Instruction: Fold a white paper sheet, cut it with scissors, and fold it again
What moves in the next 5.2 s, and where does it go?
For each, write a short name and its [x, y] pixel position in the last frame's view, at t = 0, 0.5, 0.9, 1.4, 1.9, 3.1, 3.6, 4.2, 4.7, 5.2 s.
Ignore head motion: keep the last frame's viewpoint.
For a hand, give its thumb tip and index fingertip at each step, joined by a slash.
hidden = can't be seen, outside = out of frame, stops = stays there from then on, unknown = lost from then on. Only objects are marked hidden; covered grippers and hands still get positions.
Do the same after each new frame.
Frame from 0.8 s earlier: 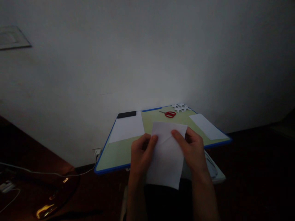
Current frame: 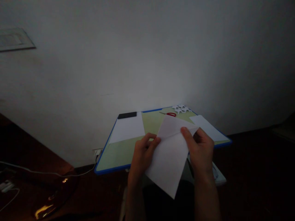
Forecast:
white paper sheet: [171, 154] [180, 147] [181, 145] [179, 146] [172, 151] [169, 160] [168, 163] [166, 163] [171, 149] [165, 138]
left hand: [160, 139]/[158, 144] [160, 147]/[158, 153] [157, 148]/[156, 152] [160, 148]/[158, 152] [158, 139]/[159, 144] [159, 135]/[158, 141] [155, 133]/[155, 138] [150, 132]/[150, 134] [158, 135]/[158, 140] [151, 132]/[148, 128]
right hand: [182, 128]/[182, 128] [195, 127]/[194, 125] [198, 126]/[198, 123] [193, 125]/[193, 124] [182, 127]/[183, 126] [174, 133]/[175, 134] [171, 139]/[172, 141] [171, 141]/[172, 145] [180, 129]/[182, 137] [174, 134]/[177, 141]

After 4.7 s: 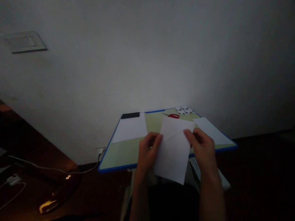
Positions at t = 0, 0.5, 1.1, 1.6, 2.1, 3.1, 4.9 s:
white paper sheet: [174, 150] [168, 138] [168, 137] [168, 152] [167, 164] [166, 156] [162, 156]
left hand: [161, 135]/[161, 140] [154, 132]/[151, 128] [156, 133]/[154, 133] [160, 145]/[161, 147] [167, 151]/[166, 154] [158, 150]/[159, 155] [149, 154]/[154, 160]
right hand: [184, 130]/[186, 138] [177, 135]/[180, 142] [177, 133]/[180, 139] [176, 148]/[170, 139] [170, 152]/[169, 153] [167, 147]/[168, 152] [171, 148]/[170, 154]

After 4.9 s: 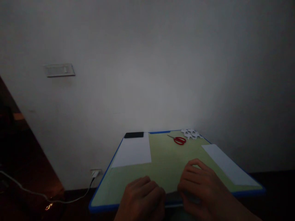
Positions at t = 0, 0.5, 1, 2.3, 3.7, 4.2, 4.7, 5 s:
white paper sheet: [172, 198] [170, 179] [168, 164] [171, 165] [170, 168] [169, 166] [169, 163] [168, 167]
right hand: [183, 187]/[183, 197] [211, 168]/[209, 168] [177, 162]/[172, 163] [172, 170]/[175, 181] [193, 162]/[193, 163] [183, 164]/[189, 149] [185, 161]/[191, 146] [182, 162]/[188, 145]

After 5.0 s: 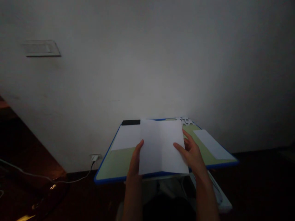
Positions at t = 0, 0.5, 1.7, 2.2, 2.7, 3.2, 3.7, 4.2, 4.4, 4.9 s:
white paper sheet: [162, 147] [161, 149] [162, 150] [165, 156] [164, 155] [164, 152] [161, 148] [153, 152] [156, 153] [164, 152]
left hand: [144, 142]/[150, 140] [147, 145]/[152, 143] [148, 145]/[153, 144] [150, 146]/[154, 145] [151, 147]/[152, 144] [150, 145]/[153, 143] [147, 143]/[152, 142] [150, 144]/[154, 143] [152, 144]/[155, 145] [160, 146]/[161, 144]
right hand: [174, 143]/[180, 130] [171, 145]/[174, 136] [173, 142]/[175, 136] [177, 142]/[179, 138] [177, 144]/[175, 137] [174, 145]/[175, 137] [179, 146]/[171, 141] [161, 148]/[161, 138] [162, 146]/[163, 137] [167, 144]/[167, 144]

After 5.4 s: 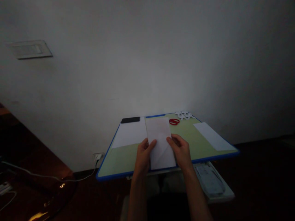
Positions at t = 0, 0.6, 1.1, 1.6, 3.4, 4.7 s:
white paper sheet: [160, 143] [171, 142] [163, 141] [163, 136] [155, 140] [160, 140]
left hand: [158, 141]/[157, 138] [161, 143]/[159, 139] [158, 140]/[158, 141] [157, 140]/[155, 138] [146, 136]/[147, 136] [153, 136]/[155, 143]
right hand: [167, 138]/[168, 137] [171, 136]/[172, 135] [171, 141]/[168, 132] [163, 140]/[167, 131] [157, 146]/[160, 130] [163, 140]/[167, 127]

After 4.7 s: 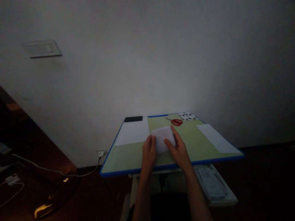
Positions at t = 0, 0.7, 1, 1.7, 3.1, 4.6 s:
left hand: [156, 135]/[158, 142] [159, 137]/[160, 144] [159, 137]/[160, 145] [158, 137]/[158, 146] [155, 137]/[153, 134] [156, 138]/[155, 134]

